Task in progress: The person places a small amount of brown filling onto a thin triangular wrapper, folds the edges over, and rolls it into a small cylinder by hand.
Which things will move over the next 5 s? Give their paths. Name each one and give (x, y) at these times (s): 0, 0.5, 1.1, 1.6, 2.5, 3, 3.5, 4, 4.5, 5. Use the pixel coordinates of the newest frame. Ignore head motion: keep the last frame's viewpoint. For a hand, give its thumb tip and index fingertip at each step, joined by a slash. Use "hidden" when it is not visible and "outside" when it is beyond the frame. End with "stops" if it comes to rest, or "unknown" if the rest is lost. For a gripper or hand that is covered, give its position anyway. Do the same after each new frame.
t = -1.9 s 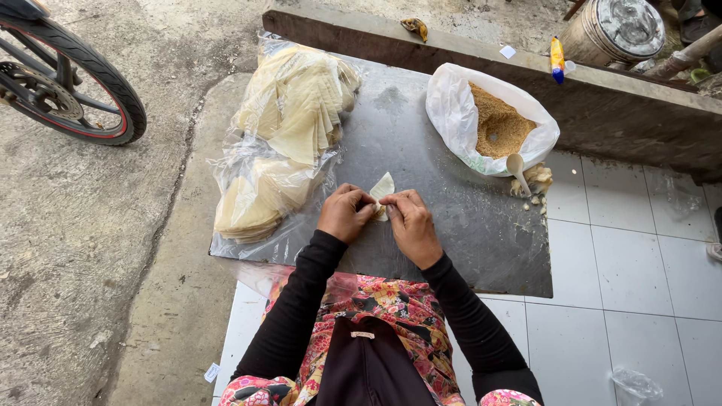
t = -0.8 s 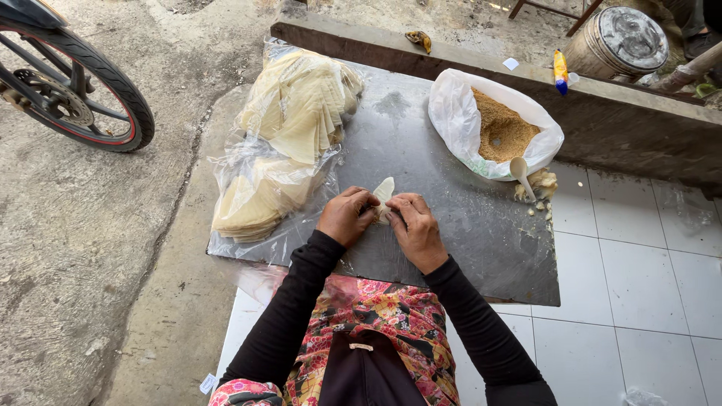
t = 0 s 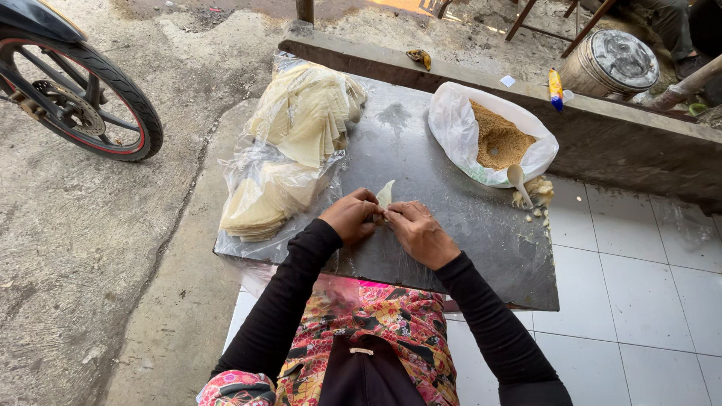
thin triangular wrapper: (384, 203) (385, 207) (389, 205) (386, 204) (388, 203) (388, 201) (387, 200) (381, 195) (388, 198) (384, 185)
left hand: (371, 227)/(380, 212) (379, 220)/(377, 212) (375, 217)/(375, 209) (374, 214)/(372, 207) (379, 208)/(373, 204) (380, 206)/(373, 203) (380, 206)/(374, 201) (379, 200)/(377, 193) (379, 200)/(376, 199) (369, 176)/(367, 166)
right hand: (394, 225)/(388, 212) (390, 229)/(396, 207) (391, 217)/(389, 207) (384, 221)/(387, 216) (386, 218)/(389, 213) (390, 213)/(392, 208) (391, 211)/(390, 202) (399, 216)/(391, 190) (410, 211)/(394, 187) (404, 200)/(393, 173)

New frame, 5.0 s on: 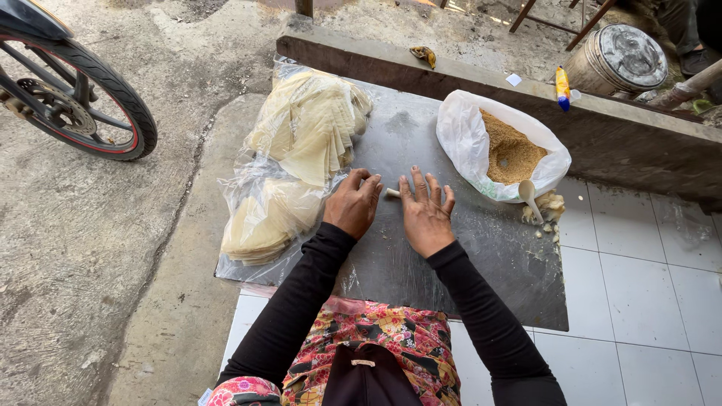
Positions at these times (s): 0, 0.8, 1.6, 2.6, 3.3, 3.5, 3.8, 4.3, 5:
thin triangular wrapper: (394, 193) (398, 193) (411, 204) (407, 258) hidden hidden hidden hidden hidden
left hand: (380, 187)/(377, 176) (385, 199)/(388, 188) (397, 208)/(400, 193) (409, 232)/(412, 211) (319, 158)/(295, 128) (327, 148)/(301, 128) (332, 137)/(311, 128) (327, 139)/(314, 138) (350, 151)/(340, 146)
right hand: (415, 209)/(404, 180) (407, 198)/(405, 186) (419, 212)/(413, 196) (418, 268)/(418, 262) (376, 311)/(369, 309) (374, 322)/(370, 312) (377, 327)/(373, 311) (403, 255)/(394, 239) (376, 146)/(377, 140)

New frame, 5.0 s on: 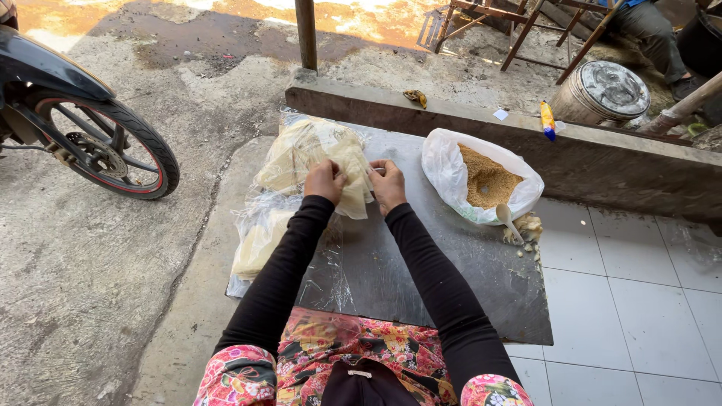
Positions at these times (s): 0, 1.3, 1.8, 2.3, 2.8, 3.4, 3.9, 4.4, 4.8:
white plastic spoon: (507, 219) (495, 207) (491, 211) (489, 191) (490, 190) (483, 191) (392, 247) (394, 244) (484, 192)
thin triangular wrapper: hidden (376, 215) (401, 249) (394, 255) (393, 250) stops
small fanned stack of wrappers: (352, 178) (373, 183) stops
left hand: (345, 175)/(336, 171) (369, 208)/(362, 205) (394, 247)/(386, 243) (377, 256)/(381, 249) (375, 254)/(381, 247) (373, 251)/(376, 246) (371, 251)/(373, 245) (371, 250)/(372, 243) (369, 244)/(370, 239)
right hand: (368, 170)/(369, 165) (503, 222)/(512, 215) (496, 218)/(503, 216) (498, 194)/(502, 190) (499, 192)/(502, 191) (496, 196)/(497, 195) (408, 254)/(406, 246) (412, 251)/(411, 245) (503, 202)/(501, 201)

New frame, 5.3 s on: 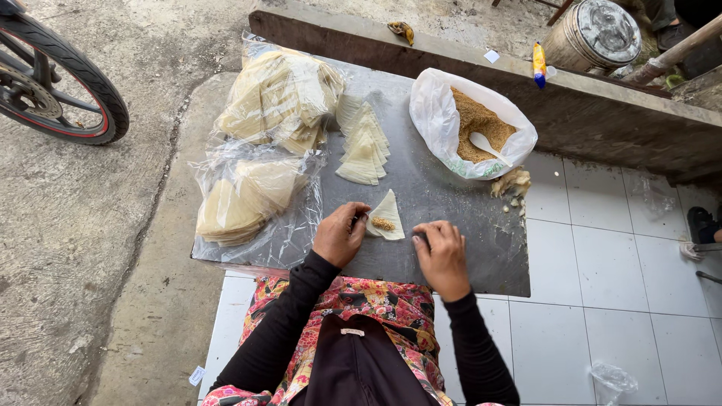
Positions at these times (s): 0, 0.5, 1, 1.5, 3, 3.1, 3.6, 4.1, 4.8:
thin triangular wrapper: (385, 219) (385, 218) (386, 215) (384, 211) (381, 204) (381, 203) (384, 201) (382, 205) (385, 198)
left hand: (363, 218)/(364, 209) (367, 219)/(368, 212) (374, 222)/(377, 214) (377, 224)/(377, 213) (375, 223)/(375, 215) (373, 219)/(375, 210) (372, 205)/(370, 201) (377, 213)/(371, 209) (377, 207)/(374, 201)
right hand: (416, 240)/(418, 232) (404, 232)/(404, 226) (402, 225)/(401, 215) (390, 228)/(393, 215) (389, 221)/(387, 211) (390, 219)/(387, 210) (382, 226)/(385, 210) (383, 225)/(386, 211) (385, 212)/(386, 205)

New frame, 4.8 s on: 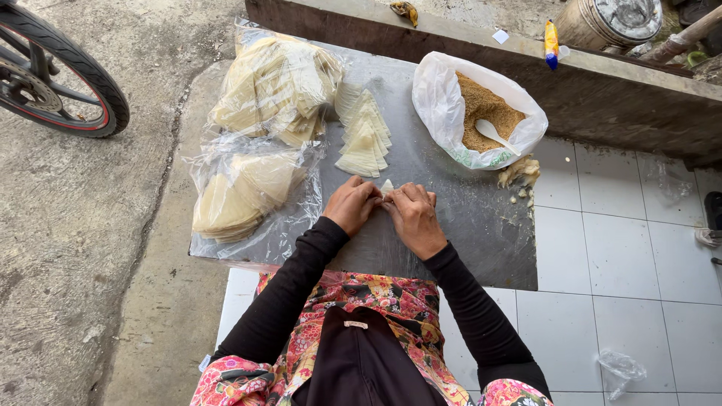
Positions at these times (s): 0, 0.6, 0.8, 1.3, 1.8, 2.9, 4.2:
thin triangular wrapper: (386, 192) (382, 189) (383, 188) (382, 181) (393, 175) hidden hidden
thin triangular wrapper: hidden hidden hidden hidden hidden (373, 172) (381, 187)
left hand: (378, 200)/(375, 195) (374, 201)/(378, 193) (374, 196)/(375, 191) (377, 179)/(377, 175) (350, 164)/(346, 156) (357, 175)/(355, 162) (368, 191)/(370, 182)
right hand: (386, 206)/(387, 199) (393, 206)/(385, 192) (397, 205)/(387, 184) (397, 203)/(391, 178) (404, 184)/(398, 159) (366, 297)/(371, 288) (504, 153)/(511, 143)

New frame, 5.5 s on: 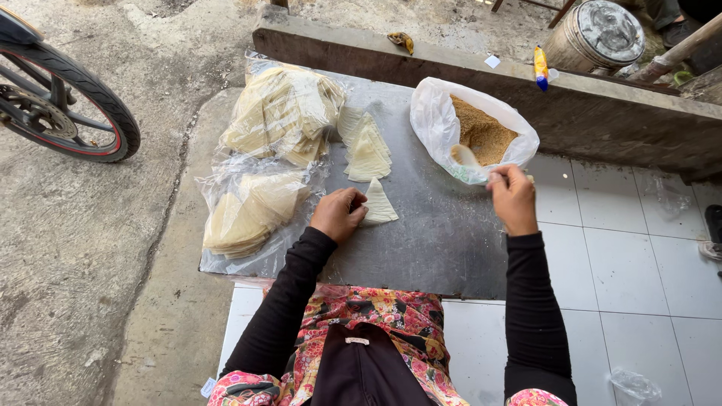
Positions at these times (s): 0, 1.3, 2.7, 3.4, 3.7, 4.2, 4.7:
white plastic spoon: (472, 160) (456, 165) (482, 154) stops
left hand: (363, 208)/(360, 200) (352, 206)/(354, 198) (362, 217)/(364, 206) (365, 220)/(366, 208) (365, 222)/(365, 213) (366, 223)/(366, 212) (368, 229)/(365, 213)
right hand: (494, 175)/(491, 174) (479, 188)/(481, 188) (386, 214)/(378, 211) (377, 223)/(377, 210) (380, 220)/(375, 214) (379, 226)/(375, 219) (378, 220)/(375, 213)

